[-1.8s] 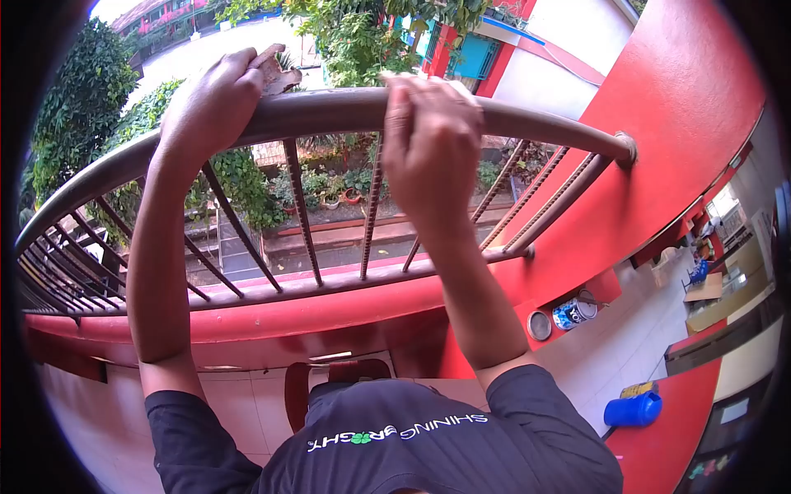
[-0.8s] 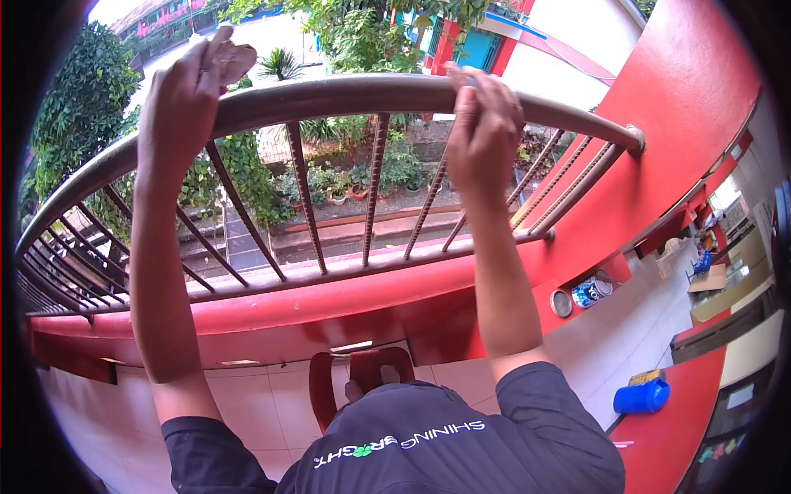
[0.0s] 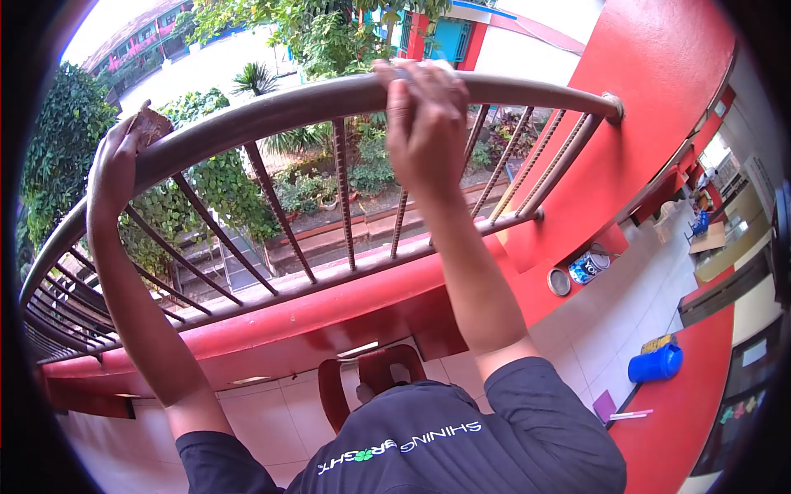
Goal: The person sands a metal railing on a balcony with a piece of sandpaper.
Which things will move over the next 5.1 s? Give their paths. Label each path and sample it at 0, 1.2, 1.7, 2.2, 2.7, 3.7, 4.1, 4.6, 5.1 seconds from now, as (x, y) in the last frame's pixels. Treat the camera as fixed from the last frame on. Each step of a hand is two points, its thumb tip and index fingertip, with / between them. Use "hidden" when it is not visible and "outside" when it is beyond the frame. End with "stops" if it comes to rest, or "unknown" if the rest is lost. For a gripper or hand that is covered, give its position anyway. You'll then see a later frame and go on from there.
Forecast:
worn crumpled sandpaper piece: (151, 126) (239, 84) (242, 83) (241, 84) (240, 83) (243, 83) (243, 82) (238, 81) (221, 86)
flat reddish-brown sandpaper piece: (426, 67) (313, 96) (359, 76) (446, 63) (585, 119) (570, 92) (544, 81) (526, 77) (521, 71)
left hand: (128, 145)/(132, 122) (224, 86)/(221, 95) (224, 89)/(216, 98) (223, 86)/(215, 82) (220, 86)/(213, 84) (221, 87)/(213, 74) (221, 86)/(210, 75) (214, 89)/(207, 78) (200, 93)/(194, 76)
right hand: (394, 83)/(384, 64) (263, 139)/(260, 112) (369, 86)/(361, 68) (416, 90)/(404, 70) (602, 128)/(580, 119) (571, 93)/(566, 82) (541, 84)/(529, 66) (513, 77)/(503, 61) (512, 75)/(504, 62)

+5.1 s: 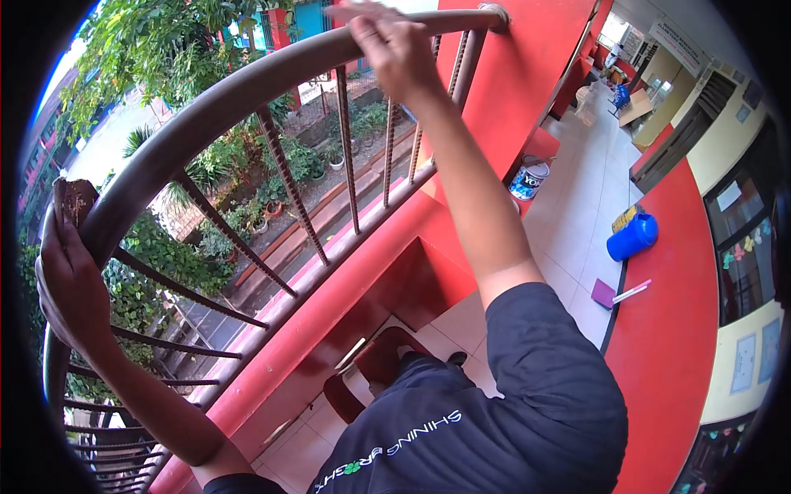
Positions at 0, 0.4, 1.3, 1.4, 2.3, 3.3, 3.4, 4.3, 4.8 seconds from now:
worn crumpled sandpaper piece: (78, 200) (76, 198) (71, 201) (39, 258) (66, 197) (80, 200) (82, 199) hidden (397, 273)
flat reddish-brown sandpaper piece: (365, 11) (302, 34) (149, 147) (247, 50) (290, 37) (294, 32) (193, 84) (504, 163) (413, 262)
right hand: (354, 19)/(342, 11) (293, 51)/(274, 43) (177, 142)/(167, 108) (219, 88)/(210, 63) (273, 48)/(271, 33) (268, 29)/(260, 16) (175, 102)/(174, 79) (524, 154)/(508, 153) (413, 263)/(395, 257)

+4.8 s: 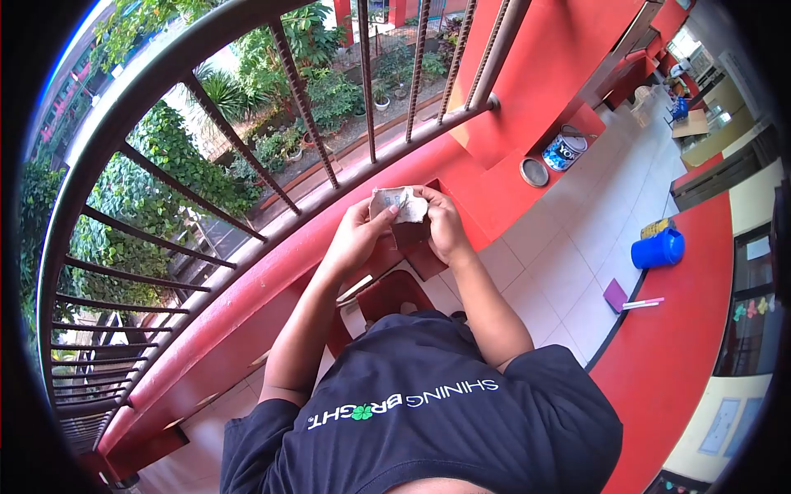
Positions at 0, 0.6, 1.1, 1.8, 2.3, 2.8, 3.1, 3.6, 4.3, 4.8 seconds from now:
worn crumpled sandpaper piece: (398, 205) (423, 183) outside outside outside (412, 48) (424, 27) (418, 117) (411, 137) (423, 59)
flat reddish-brown sandpaper piece: (418, 198) (386, 184) (310, 90) (358, 31) (350, 34) (348, 39) (350, 36) (350, 39) stops
left hand: (395, 207)/(400, 202) (383, 200)/(368, 185) (304, 98)/(301, 90) (334, 55)/(337, 48) (335, 58)/(332, 59) (333, 59)/(330, 61) (334, 57)/(330, 63) (337, 57)/(334, 60) (335, 60)/(333, 62) (331, 61)/(329, 63)
right hand: (417, 198)/(400, 189) (428, 169)/(420, 170) outside outside/(417, 4) outside (442, 30)/(408, 38) (428, 17)/(418, 24) (420, 106)/(416, 104) (418, 120)/(410, 122) (415, 62)/(433, 42)

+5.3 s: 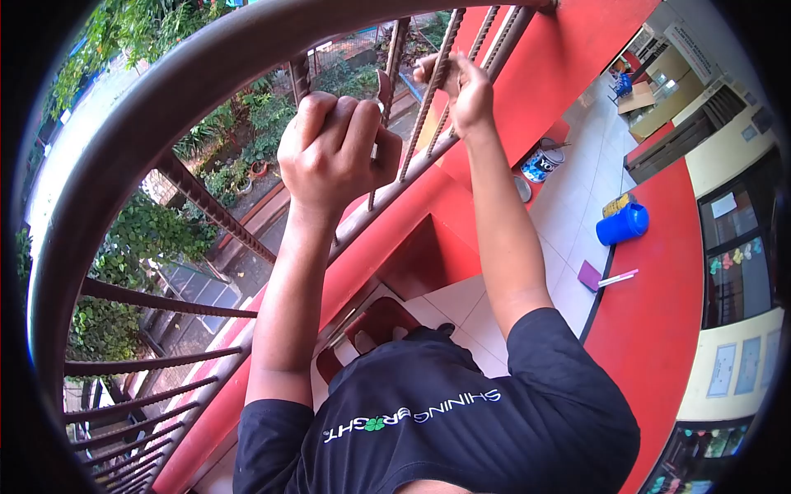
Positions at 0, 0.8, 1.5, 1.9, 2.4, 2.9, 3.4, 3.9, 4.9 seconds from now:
worn crumpled sandpaper piece: (439, 72) (469, 36) (442, 75) (468, 73) (461, 51) (445, 46) (447, 48) (416, 114) (425, 93)
right hand: (464, 52)/(422, 62) (482, 15)/(442, 11) (455, 71)/(431, 63) (470, 77)/(466, 78) (453, 62)/(450, 38) (476, 26)/(439, 21) (511, 42)/(432, 34) (458, 96)/(408, 99) (435, 81)/(424, 78)

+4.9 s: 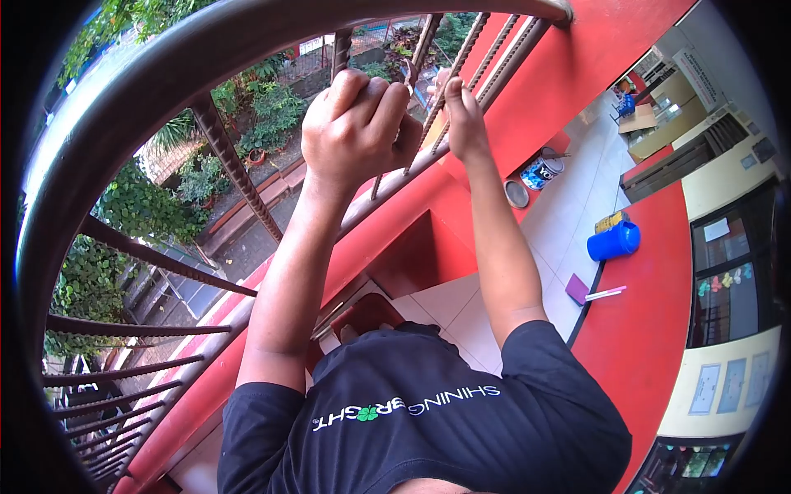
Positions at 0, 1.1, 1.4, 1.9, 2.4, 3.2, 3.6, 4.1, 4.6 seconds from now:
worn crumpled sandpaper piece: (442, 89) (424, 112) (447, 92) (419, 138) (446, 91) (462, 58) (461, 59) (453, 77) hidden
right hand: (455, 77)/(442, 75) (477, 103)/(416, 97) (507, 95)/(442, 74) (430, 135)/(415, 120) (443, 88)/(450, 72) (534, 39)/(454, 47) (530, 36)/(460, 57) (513, 56)/(449, 73) (418, 148)/(398, 144)

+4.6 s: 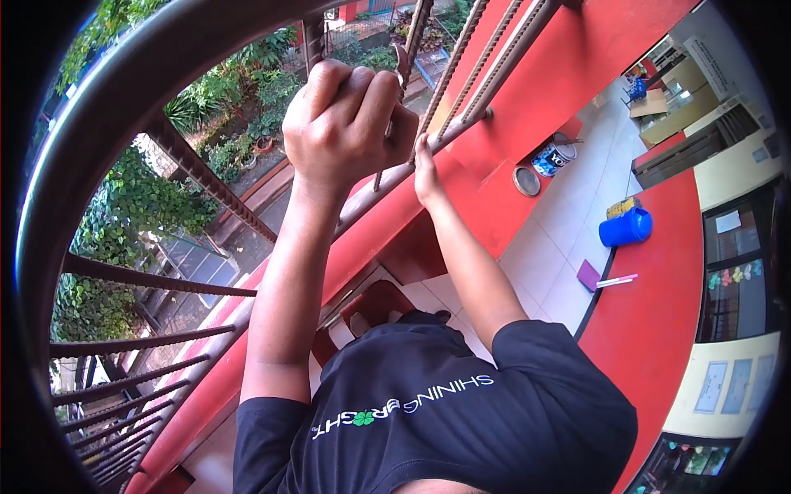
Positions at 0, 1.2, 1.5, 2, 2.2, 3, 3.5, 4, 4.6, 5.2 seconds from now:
worn crumpled sandpaper piece: hidden (447, 68) (482, 14) (465, 39) (463, 48) (441, 90) (440, 86) (419, 130) (457, 44) outside
right hand: (422, 136)/(401, 132) (436, 64)/(477, 39) (460, 4)/(481, 14) (443, 19)/(462, 33) (440, 30)/(456, 47) (421, 72)/(441, 90) (408, 72)/(435, 80) (395, 112)/(418, 122) (425, 25)/(455, 44) outside/(445, 9)

